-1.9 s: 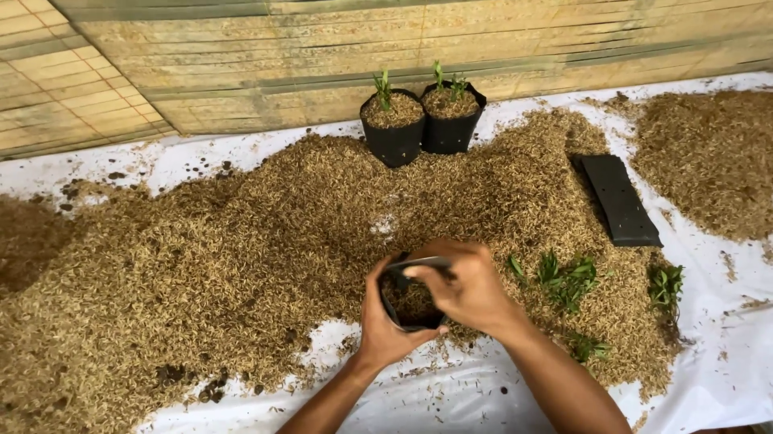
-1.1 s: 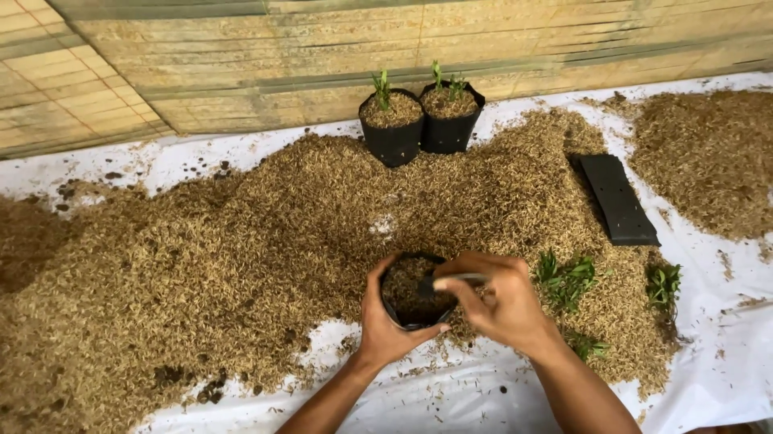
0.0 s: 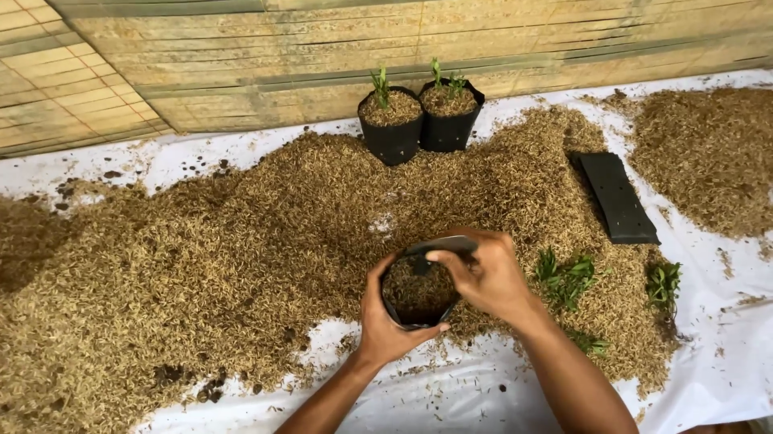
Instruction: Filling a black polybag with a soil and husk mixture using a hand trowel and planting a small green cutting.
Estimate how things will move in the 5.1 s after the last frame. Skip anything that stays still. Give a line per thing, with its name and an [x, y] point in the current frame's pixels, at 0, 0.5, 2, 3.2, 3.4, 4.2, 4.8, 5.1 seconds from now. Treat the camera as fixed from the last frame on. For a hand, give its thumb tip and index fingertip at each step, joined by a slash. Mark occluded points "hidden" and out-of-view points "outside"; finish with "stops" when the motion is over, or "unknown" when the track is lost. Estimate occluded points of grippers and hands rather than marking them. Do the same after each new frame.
dark hand trowel: [437, 248] [467, 256] [423, 254] [481, 189] [413, 195] [338, 238] [457, 258] [455, 269]
left hand: [448, 320]/[397, 256] [452, 334]/[387, 257] [449, 321]/[394, 257] [354, 281]/[354, 284] [322, 271]/[336, 277] [295, 274]/[303, 275] [412, 347]/[374, 253] [436, 342]/[391, 252]
right hand: [434, 253]/[424, 249] [457, 258]/[448, 260] [425, 255]/[413, 252] [472, 197]/[462, 189] [438, 195]/[418, 189] [357, 223]/[344, 226] [473, 243]/[466, 247] [471, 258]/[473, 263]

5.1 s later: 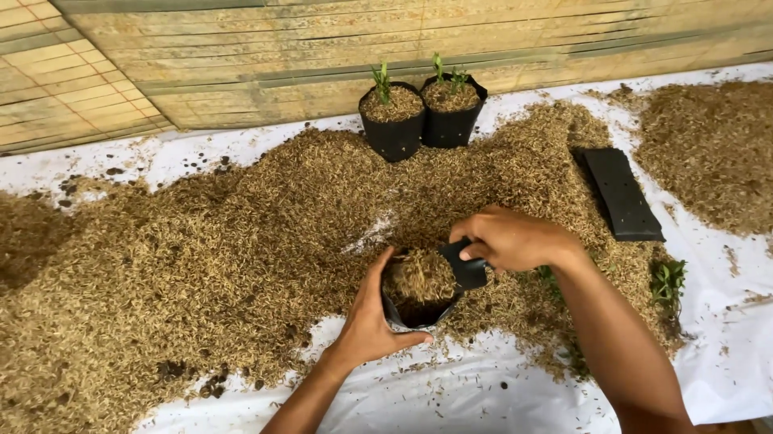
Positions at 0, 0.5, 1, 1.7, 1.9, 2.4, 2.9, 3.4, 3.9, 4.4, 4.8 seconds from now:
dark hand trowel: [454, 266] [461, 266] [486, 234] [360, 222] [362, 240] [433, 219] [457, 234] [462, 243] [445, 272] [408, 270] [410, 263]
left hand: [435, 341]/[388, 250] [431, 337]/[387, 251] [424, 350]/[380, 252] [333, 281]/[327, 272] [327, 277]/[327, 270] [345, 260]/[361, 262] [354, 274]/[389, 257] [431, 336]/[388, 249] [423, 351]/[395, 250] [356, 248]/[424, 241] [384, 212]/[445, 242]
right hand: [470, 256]/[472, 261] [474, 254]/[477, 262] [515, 206]/[497, 203] [377, 214]/[368, 210] [364, 228]/[354, 221] [447, 205]/[429, 195] [481, 225]/[457, 220] [450, 254]/[447, 252] [432, 274]/[429, 269] [400, 276]/[392, 275] [399, 263]/[393, 262]

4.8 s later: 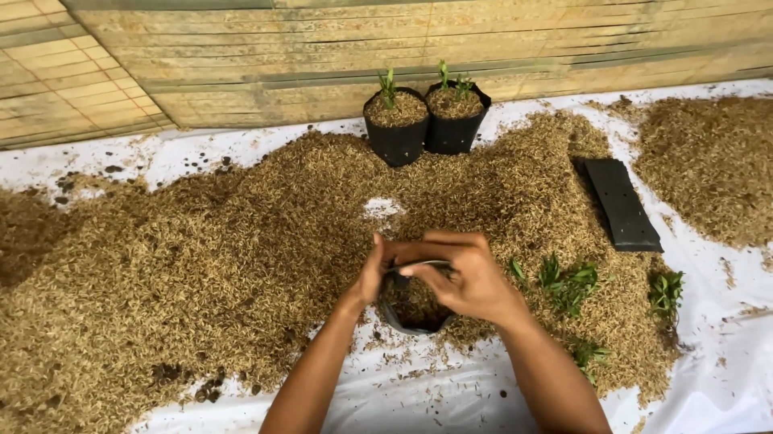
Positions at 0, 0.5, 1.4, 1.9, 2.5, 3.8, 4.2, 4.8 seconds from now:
dark hand trowel: [417, 268] [441, 255] [472, 285] [456, 259] [452, 304] [428, 286] [417, 282] [437, 254]
left hand: [391, 216]/[449, 248] [430, 206]/[451, 233] [455, 211]/[462, 276] [393, 303]/[400, 234] [445, 323]/[387, 262] [446, 338]/[390, 255] [429, 343]/[394, 256] [391, 229]/[447, 245]
right hand: [406, 267]/[400, 266] [433, 252]/[428, 253] [464, 289]/[458, 285] [447, 262]/[442, 257] [442, 304]/[437, 301] [419, 286]/[415, 281] [410, 282]/[408, 281] [435, 253]/[432, 252]

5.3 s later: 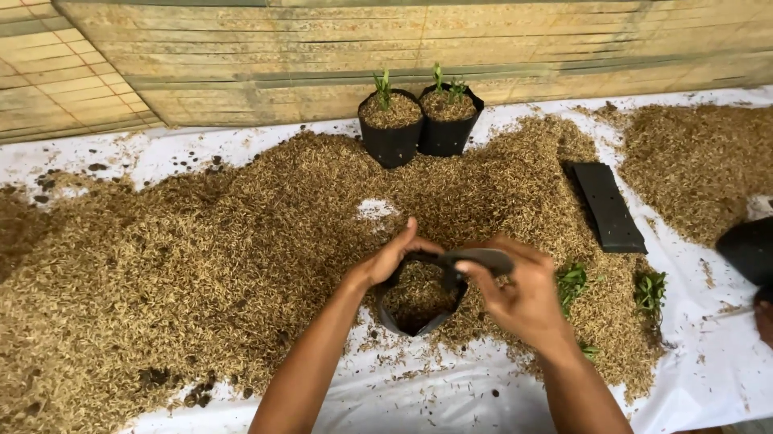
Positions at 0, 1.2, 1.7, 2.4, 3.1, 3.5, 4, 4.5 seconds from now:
dark hand trowel: [471, 262] [463, 280] [505, 217] [546, 170] [440, 204] [481, 226] [453, 223] [389, 228]
left hand: [415, 217]/[456, 255] [368, 292]/[411, 249] [359, 281]/[414, 255] [432, 353]/[387, 255] [428, 341]/[386, 256] [426, 356]/[384, 259] [346, 281]/[357, 250] [339, 237]/[349, 214]
right hand: [462, 262]/[459, 262] [454, 287]/[447, 280] [495, 227]/[488, 213] [562, 181]/[571, 176] [471, 209]/[464, 197] [510, 230]/[519, 236] [479, 213]/[472, 212] [398, 227]/[393, 225]

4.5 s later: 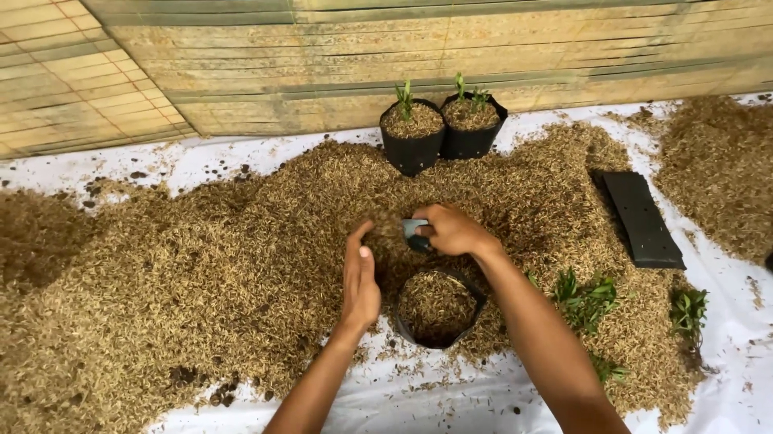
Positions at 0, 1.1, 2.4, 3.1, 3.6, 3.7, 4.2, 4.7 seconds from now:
dark hand trowel: [411, 233] [470, 291] [483, 284] [503, 268] [471, 249] [465, 255] [451, 279] [435, 285]
left hand: [360, 242]/[371, 219] [383, 289]/[425, 255] [387, 287]/[429, 256] [389, 306]/[424, 257] [450, 365]/[425, 263] [412, 345]/[425, 263] [380, 302]/[428, 255] [386, 304]/[436, 257]
right hand: [420, 232]/[414, 230] [492, 278]/[467, 264] [503, 275]/[491, 270] [529, 257]/[537, 247] [457, 257]/[450, 252] [453, 266]/[444, 261] [449, 279]/[439, 277] [437, 283]/[427, 282]

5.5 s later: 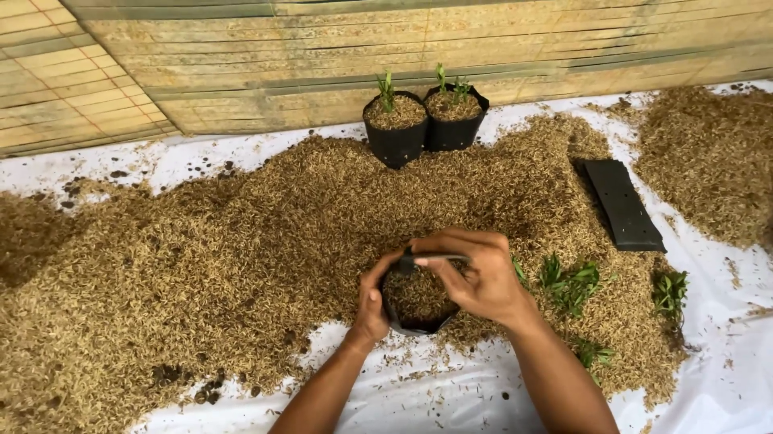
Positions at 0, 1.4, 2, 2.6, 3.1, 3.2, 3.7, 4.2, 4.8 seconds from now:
dark hand trowel: [429, 259] [477, 264] [456, 265] [465, 277] [468, 272] [468, 279] [451, 283] [421, 300] [404, 291]
left hand: [377, 292]/[418, 253] [402, 260]/[428, 249] [432, 267]/[452, 264] [438, 316]/[449, 304] [453, 340]/[445, 310] [441, 331]/[440, 321] [428, 343]/[428, 321] [393, 316]/[389, 321] [358, 272]/[409, 249]
right hand: [425, 253]/[414, 253] [470, 262]/[460, 264] [453, 265]/[449, 267] [464, 281]/[451, 278] [464, 279]/[455, 274] [459, 287]/[452, 283] [446, 290]/[437, 285] [416, 300]/[412, 296] [397, 289]/[393, 287]

